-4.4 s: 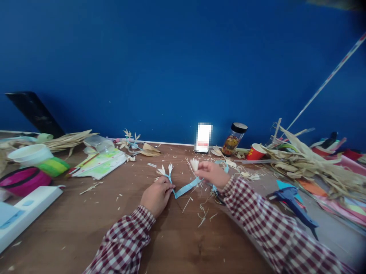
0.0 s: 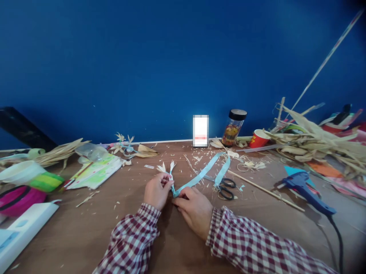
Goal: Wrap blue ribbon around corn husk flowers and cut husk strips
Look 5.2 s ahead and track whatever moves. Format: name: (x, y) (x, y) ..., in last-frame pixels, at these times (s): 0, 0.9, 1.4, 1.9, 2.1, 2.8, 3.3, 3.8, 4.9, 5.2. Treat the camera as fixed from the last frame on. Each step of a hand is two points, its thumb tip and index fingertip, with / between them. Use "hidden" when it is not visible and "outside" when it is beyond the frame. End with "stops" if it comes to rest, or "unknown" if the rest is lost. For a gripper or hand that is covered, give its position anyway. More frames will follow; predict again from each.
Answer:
corn husk flower sprig with blue-wrapped stems: (169, 174) (170, 174) (169, 174) (170, 174) (170, 174) (169, 174) (170, 175) (170, 175) (177, 170) (187, 166)
long light blue ribbon: (205, 170) (205, 170) (204, 168) (206, 166) (206, 165) (204, 165) (204, 165) (211, 163) (239, 166) (249, 160)
left hand: (172, 181)/(172, 180) (172, 180)/(172, 178) (172, 180)/(172, 177) (172, 181)/(173, 177) (171, 181)/(171, 174) (170, 181)/(171, 171) (170, 181)/(170, 173) (168, 180)/(166, 190) (178, 175)/(175, 182) (195, 176)/(186, 178)
right hand: (181, 206)/(173, 203) (181, 209)/(175, 209) (185, 199)/(179, 192) (180, 190)/(181, 188) (177, 187)/(176, 185) (175, 189)/(176, 187) (175, 189)/(176, 187) (174, 189)/(175, 188) (180, 187)/(180, 184) (192, 180)/(191, 177)

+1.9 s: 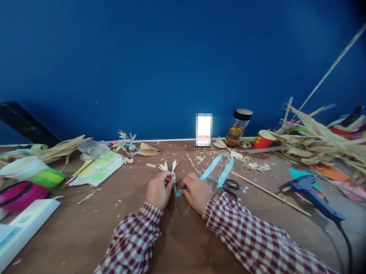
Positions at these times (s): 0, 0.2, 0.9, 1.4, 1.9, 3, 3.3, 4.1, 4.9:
corn husk flower sprig with blue-wrapped stems: (172, 174) (172, 173) (171, 174) (172, 175) (172, 174) (180, 170) (191, 166) (193, 169) (183, 164)
long light blue ribbon: (212, 167) (212, 166) (212, 165) (212, 165) (214, 164) (222, 164) (227, 160) (222, 160) (218, 164)
left hand: (174, 180)/(175, 176) (173, 180)/(173, 174) (172, 180)/(173, 171) (173, 180)/(173, 172) (170, 179)/(168, 189) (180, 175)/(178, 182) (198, 176)/(189, 178) (201, 180)/(194, 185) (190, 173)/(185, 179)
right hand: (182, 190)/(183, 188) (179, 187)/(178, 185) (177, 188)/(178, 186) (177, 189)/(178, 187) (176, 189)/(178, 187) (183, 187)/(182, 184) (195, 181)/(194, 178) (196, 183)/(197, 182) (195, 182)/(193, 183)

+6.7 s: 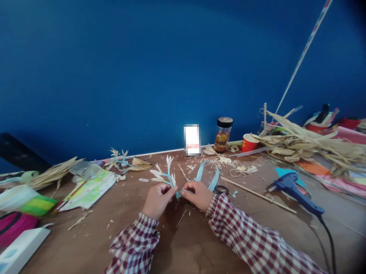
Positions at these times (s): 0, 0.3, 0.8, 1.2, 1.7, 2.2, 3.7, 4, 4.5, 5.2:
corn husk flower sprig with blue-wrapped stems: (169, 177) (169, 179) (170, 180) (170, 179) (167, 179) (163, 177) (128, 181) (138, 177) (153, 175) (170, 170)
long light blue ribbon: (200, 172) (200, 172) (200, 175) (200, 177) (201, 179) (202, 180) hidden (188, 192) (209, 177) (207, 179)
left hand: (177, 189)/(173, 195) (178, 188)/(175, 195) (178, 188)/(173, 198) (177, 187)/(174, 194) (177, 184)/(177, 190) (176, 183)/(176, 187) (143, 177)/(140, 179) (156, 176)/(155, 176) (170, 180)/(168, 177) (174, 182)/(173, 178)
right hand: (182, 192)/(183, 196) (183, 193)/(182, 196) (180, 197)/(177, 199) (178, 201)/(178, 202) (177, 203)/(175, 196) (178, 200)/(176, 194) unknown

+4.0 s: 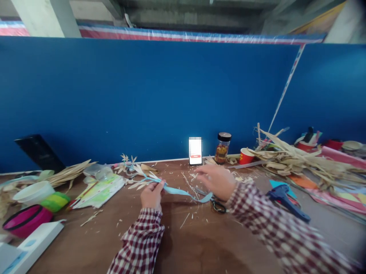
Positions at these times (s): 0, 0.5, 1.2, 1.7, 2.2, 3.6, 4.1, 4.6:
corn husk flower sprig with blue-wrapped stems: (148, 180) (162, 179) (178, 175) (185, 180) (189, 183) (193, 183) (195, 183) (192, 181)
long light blue ribbon: (192, 196) (211, 183) (209, 184) (209, 184) (209, 183) (210, 181) stops
left hand: (164, 180)/(163, 180) (176, 183)/(175, 181) (181, 184)/(179, 182) (187, 189)/(184, 186) (189, 191)/(187, 188) (195, 197)/(188, 189) (198, 199)/(189, 189) (196, 196)/(193, 199)
right hand: (199, 176)/(197, 171) (179, 189)/(177, 187) (183, 185)/(183, 193) (187, 192)/(189, 196) (189, 196)/(189, 200) (193, 192)/(192, 199) (193, 194)/(194, 199) (193, 191)/(193, 197)

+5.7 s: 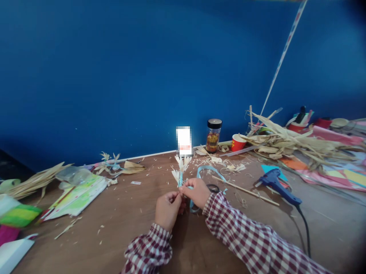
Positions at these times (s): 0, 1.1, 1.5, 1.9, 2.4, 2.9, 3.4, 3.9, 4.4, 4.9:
left hand: (185, 193)/(185, 197) (186, 193)/(186, 198) (183, 192)/(184, 197) (184, 193)/(184, 197) (183, 193)/(183, 198) (182, 194)/(180, 191) stops

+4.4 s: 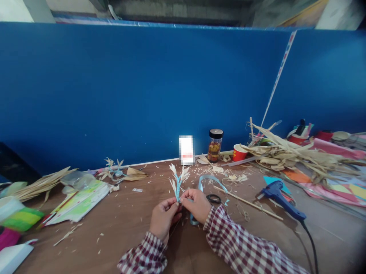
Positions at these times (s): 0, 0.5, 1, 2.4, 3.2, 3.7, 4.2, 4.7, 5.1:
corn husk flower sprig with blue-wrapped stems: (178, 186) (178, 186) (178, 186) (161, 190) (169, 189) (175, 191) stops
long light blue ribbon: (201, 183) (201, 183) (201, 184) (194, 193) (217, 196) (215, 195) (212, 195) stops
left hand: (182, 202)/(180, 199) (183, 203)/(180, 200) (181, 203)/(178, 200) (163, 206)/(160, 202) (171, 208)/(168, 203) (177, 212)/(174, 208) stops
right hand: (182, 199)/(182, 202) (181, 201)/(180, 203) (181, 200)/(180, 202) (198, 198)/(203, 198) (178, 199)/(177, 195) (175, 200)/(175, 200) (177, 210)/(177, 208) stops

